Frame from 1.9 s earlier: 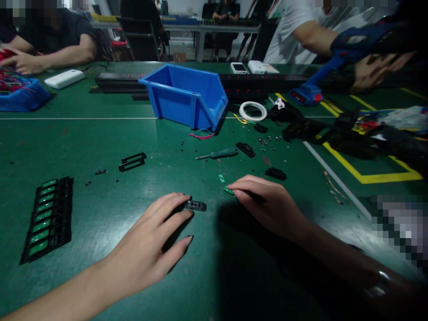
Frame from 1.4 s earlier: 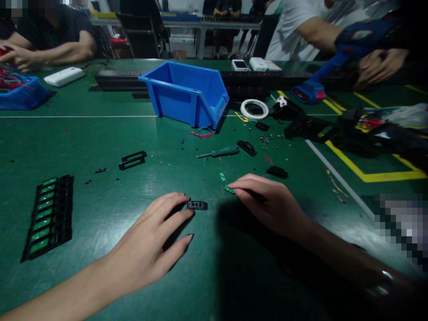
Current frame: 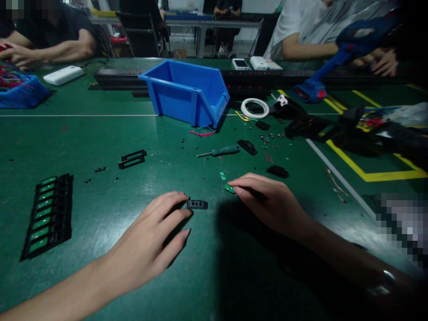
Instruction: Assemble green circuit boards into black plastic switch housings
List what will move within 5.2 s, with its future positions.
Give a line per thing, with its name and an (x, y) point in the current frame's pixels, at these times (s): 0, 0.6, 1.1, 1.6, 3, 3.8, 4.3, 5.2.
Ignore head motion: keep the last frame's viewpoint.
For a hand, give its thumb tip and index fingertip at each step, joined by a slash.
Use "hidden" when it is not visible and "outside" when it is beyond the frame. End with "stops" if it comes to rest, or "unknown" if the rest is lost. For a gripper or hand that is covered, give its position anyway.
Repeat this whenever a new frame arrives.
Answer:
left hand: (184, 233)/(194, 217) (184, 233)/(194, 217) (184, 232)/(194, 216) (183, 231)/(194, 217) (184, 231)/(197, 215) (184, 231)/(196, 214) (183, 231)/(196, 214) (182, 231)/(195, 207)

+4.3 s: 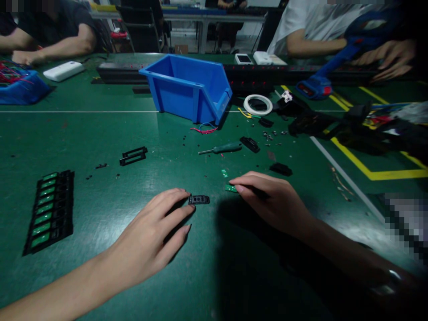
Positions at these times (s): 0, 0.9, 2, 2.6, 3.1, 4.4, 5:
small green circuit board: (231, 188) (231, 189) (205, 184) (204, 192) (204, 196) (198, 196) (195, 196)
left hand: (184, 227)/(197, 211) (183, 228)/(196, 204) (190, 197)/(196, 182) (201, 203)/(207, 184) (201, 206)/(203, 197) (179, 193)/(189, 185) (184, 200)/(193, 192)
right hand: (240, 188)/(231, 186) (240, 189)/(231, 187) (213, 183)/(208, 171) (213, 188)/(203, 179) (212, 192)/(201, 188) (205, 198)/(200, 196) (204, 199)/(199, 197)

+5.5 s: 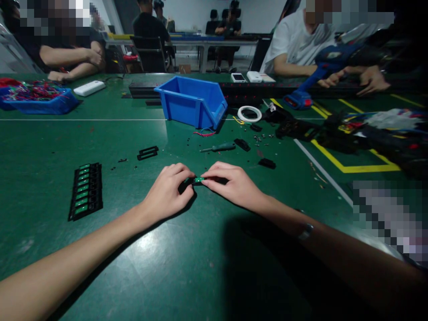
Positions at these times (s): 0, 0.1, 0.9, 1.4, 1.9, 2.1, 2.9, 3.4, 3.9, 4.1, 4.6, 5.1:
left hand: (191, 186)/(197, 180) (192, 187)/(198, 180) (197, 186)/(200, 178) (190, 191)/(191, 187) (189, 200)/(195, 179) (190, 203)/(195, 179) (188, 202)/(196, 181) (189, 201)/(196, 180) (189, 201)/(196, 179) (189, 200)/(196, 180) (189, 200)/(196, 180) (187, 201)/(199, 183)
right hand: (205, 182)/(200, 179) (206, 182)/(201, 179) (205, 182)/(201, 178) (209, 185)/(202, 175) (212, 193)/(203, 178) (212, 192)/(203, 175) (211, 191)/(203, 178) (212, 192)/(203, 178) (211, 191)/(203, 180) (210, 192)/(203, 180) (211, 192)/(204, 180) (213, 194)/(202, 182)

